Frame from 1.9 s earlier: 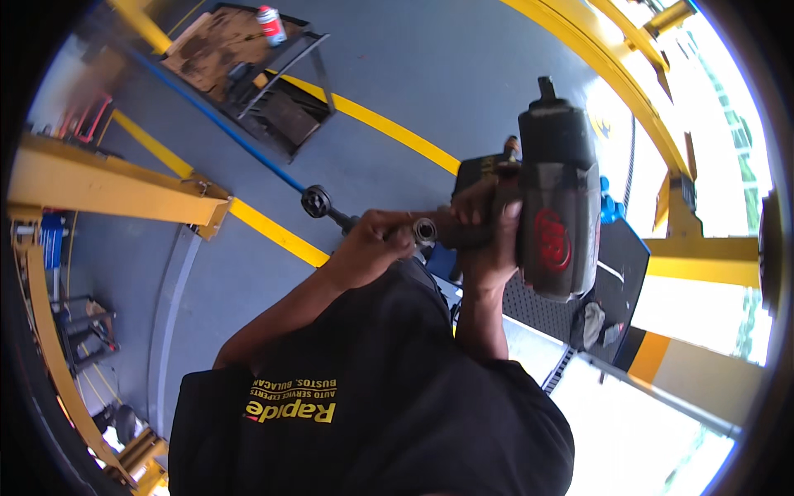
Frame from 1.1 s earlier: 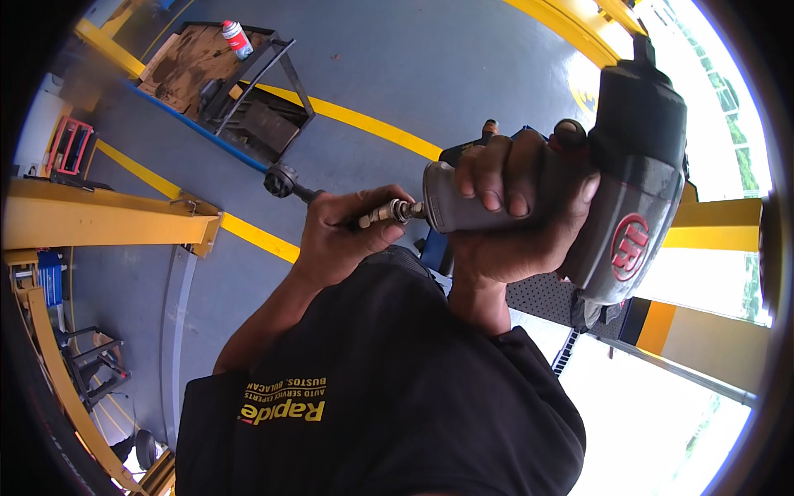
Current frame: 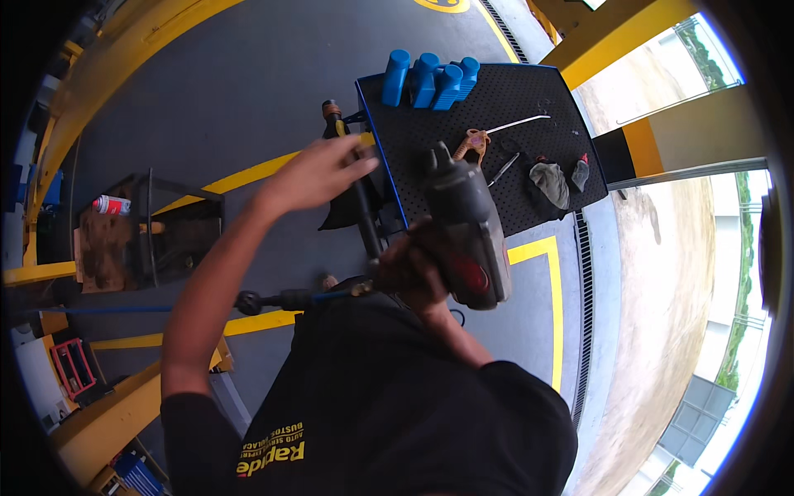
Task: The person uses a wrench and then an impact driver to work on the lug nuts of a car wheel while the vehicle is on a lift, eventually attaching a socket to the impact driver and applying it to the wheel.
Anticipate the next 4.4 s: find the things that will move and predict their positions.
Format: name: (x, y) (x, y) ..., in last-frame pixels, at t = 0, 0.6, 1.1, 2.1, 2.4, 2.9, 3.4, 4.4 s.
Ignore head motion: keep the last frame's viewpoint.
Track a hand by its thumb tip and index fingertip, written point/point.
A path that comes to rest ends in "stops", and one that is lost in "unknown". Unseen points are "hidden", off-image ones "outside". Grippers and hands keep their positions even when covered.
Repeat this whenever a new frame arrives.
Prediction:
grey pneumatic impact wrench: (466, 236) (401, 237) (174, 304) (109, 320) (94, 326) (73, 343) (60, 336) (41, 343)
black impact socket: hidden (306, 140) (100, 334) (67, 365) (61, 365) (60, 378) (55, 367) (45, 363)
blue air hose: (136, 309) (161, 319) (92, 344) (75, 337) (66, 332) (52, 343) (43, 330) (36, 348)
left hand: (373, 162)/(359, 162) (309, 113)/(320, 117) (77, 339)/(78, 329) (62, 372)/(61, 372) (58, 375)/(58, 375) (58, 386)/(56, 387) (55, 377)/(54, 377) (45, 372)/(45, 371)
right hand: (416, 251)/(406, 224) (350, 267)/(346, 248) (183, 331)/(178, 325) (114, 323)/(114, 342) (93, 327)/(100, 343) (72, 344)/(76, 350) (61, 337)/(65, 342) (45, 350)/(46, 349)

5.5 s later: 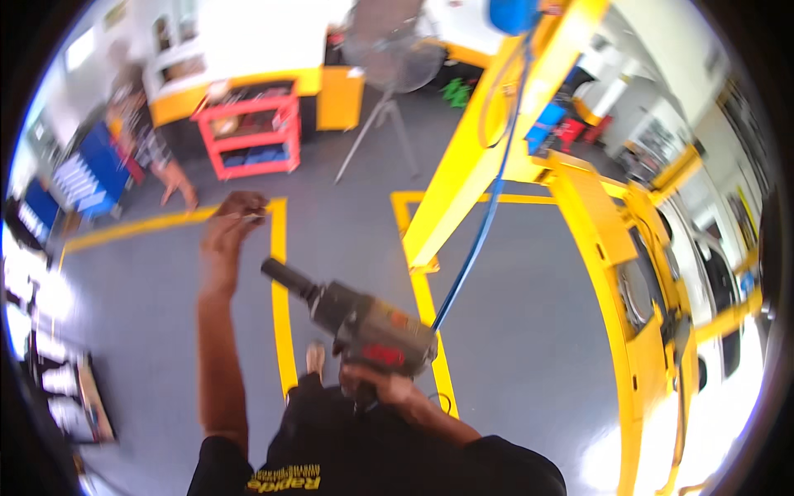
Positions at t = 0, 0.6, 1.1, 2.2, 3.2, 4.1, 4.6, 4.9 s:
grey pneumatic impact wrench: (376, 332) (440, 322) (540, 22) (405, 250) (376, 87) (376, 272) (415, 58) (367, 101)
black impact socket: (287, 278) (427, 237) outside (351, 226) (318, 45) (318, 258) (341, 13) (307, 67)
blue air hose: (478, 242) (438, 145) (342, 192) (405, 133) (291, 252) (381, 44) (324, 189) (305, 233)
left hand: (247, 208)/(260, 191) (512, 17)/(508, 38) (261, 279)/(258, 283) (472, 3)/(466, 17) (238, 352)/(240, 352) (351, 76)/(349, 90) (278, 262)/(276, 269) (268, 299)/(267, 301)
right hand: (347, 368)/(341, 361) (395, 327)/(402, 301) (513, 31)/(501, 27) (367, 257)/(366, 242) (364, 107)/(358, 102) (363, 281)/(364, 260) (390, 84)/(389, 55) (354, 125)/(356, 117)

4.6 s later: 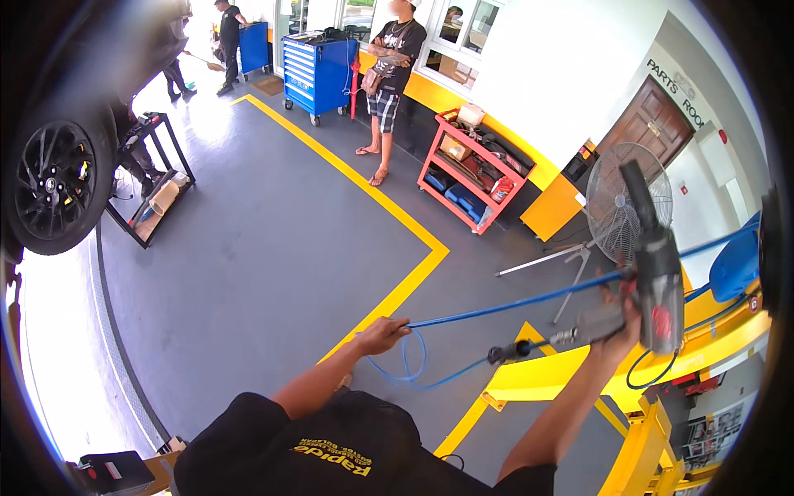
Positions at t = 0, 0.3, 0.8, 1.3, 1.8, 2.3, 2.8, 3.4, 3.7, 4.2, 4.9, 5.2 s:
grey pneumatic impact wrench: (655, 295) (586, 270) (444, 357) (426, 387) (424, 460) (472, 410) (500, 299) (449, 385) (433, 408) (430, 458) (490, 378) (507, 308)
black impact socket: (638, 193) (565, 193) (508, 312) (450, 395) (409, 441) (441, 373) (478, 275) hidden hidden hidden hidden hidden
blue air hose: (496, 309) (448, 321) (552, 329) (537, 350) (477, 351) (450, 380) (450, 335) (539, 322) (564, 309) (459, 368) (493, 362) (465, 347)
left hand: (410, 330)/(402, 331) (372, 341)/(369, 340) (714, 264)/(698, 232) (636, 293)/(624, 297) (442, 350)/(436, 348) (403, 375)/(398, 372) (424, 346)/(420, 344) (629, 310)/(620, 304) (535, 326)/(527, 323) (422, 371)/(416, 368) (459, 372)/(451, 368) (444, 363)/(437, 360)
right hand: (625, 303)/(640, 267) (562, 283)/(567, 274) (426, 356)/(442, 348) (412, 396)/(426, 388) (415, 466)/(424, 460) (455, 419)/(457, 418) (482, 315)/(490, 312) (412, 385)/(422, 382) (417, 420)/(429, 417) (421, 471)/(436, 470) (471, 384)/(475, 380) (486, 326)/(503, 322)

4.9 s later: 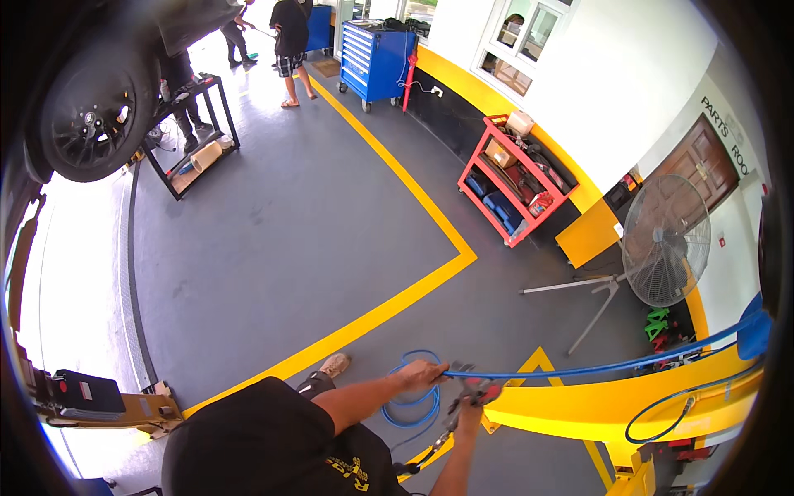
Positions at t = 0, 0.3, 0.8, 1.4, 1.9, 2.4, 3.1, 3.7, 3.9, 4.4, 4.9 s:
grey pneumatic impact wrench: (479, 392) (509, 318) (382, 359) (362, 346) (416, 325) (400, 368) (378, 417) (421, 385) (480, 369) (495, 314) (338, 352)
blue air hose: (484, 374) (457, 352) (412, 378) (396, 364) (508, 358) (479, 339) (432, 334) (512, 320) (507, 349) (456, 334) (389, 381)
left hand: (445, 377)/(438, 371) (432, 365)/(426, 360) (346, 369)/(335, 373) (319, 356)/(312, 359) (551, 332)/(555, 308) (577, 347)/(574, 342) (392, 329)/(392, 324) (478, 320)/(477, 315) (480, 350)/(481, 344) (440, 341)/(440, 337) (314, 371)/(305, 372)
right hand: (457, 394)/(462, 390) (483, 334)/(503, 333) (371, 365)/(374, 366) (351, 349)/(357, 354) (400, 337)/(408, 338) (370, 390)/(383, 389) (373, 432)/(390, 422) (403, 390)/(412, 386) (462, 368)/(475, 367) (472, 319)/(481, 320) (327, 359)/(334, 359)

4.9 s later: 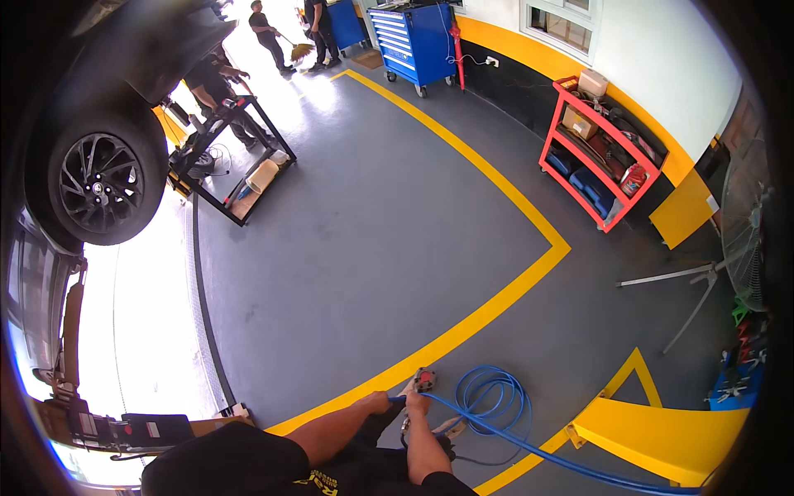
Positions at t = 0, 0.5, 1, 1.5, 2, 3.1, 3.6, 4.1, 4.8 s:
grey pneumatic impact wrench: (424, 381) (469, 363) (492, 460) outside outside outside outside outside outside
blue air hose: (478, 415) (516, 376) (494, 409) (514, 474) outside (566, 479) outside outside outside
left hand: (394, 405)/(385, 404) (425, 391)/(418, 384) (471, 341)/(471, 334) unknown
right hand: (410, 389)/(420, 387) (448, 370)/(462, 364) (472, 471)/(483, 472) outside outside outside outside outside outside

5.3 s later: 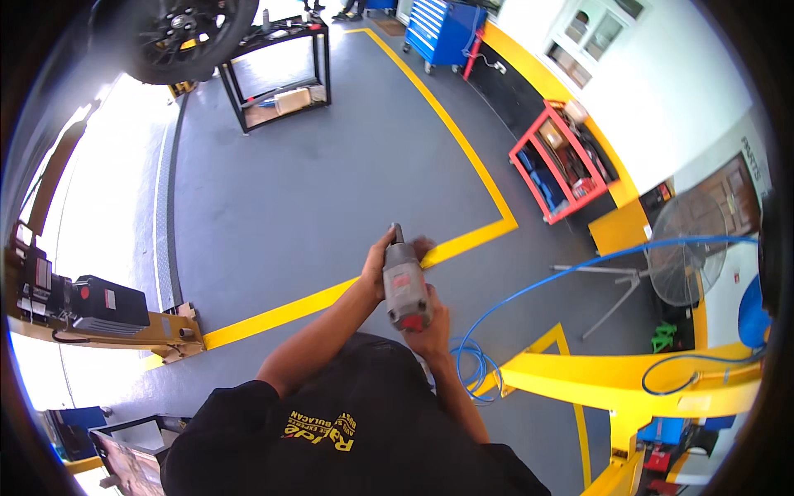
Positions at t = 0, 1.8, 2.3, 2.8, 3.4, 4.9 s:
grey pneumatic impact wrench: (404, 288) (199, 55) (204, 56) (204, 59) (189, 52) (187, 44)
black impact socket: (398, 233) (192, 29) (202, 34) (199, 32) (190, 30) (176, 19)
blue air hose: (471, 360) (210, 75) (217, 74) (232, 66) (208, 60) (196, 53)
left hand: (394, 227)/(415, 241) (188, 30)/(198, 27) (191, 23)/(199, 26) (195, 24)/(198, 27) (193, 66)/(184, 43) (171, 24)/(184, 15)
right hand: (397, 312)/(412, 288) (192, 80)/(195, 66) (199, 85)/(203, 79) (201, 89)/(206, 83) (185, 63)/(193, 57) (183, 65)/(187, 59)

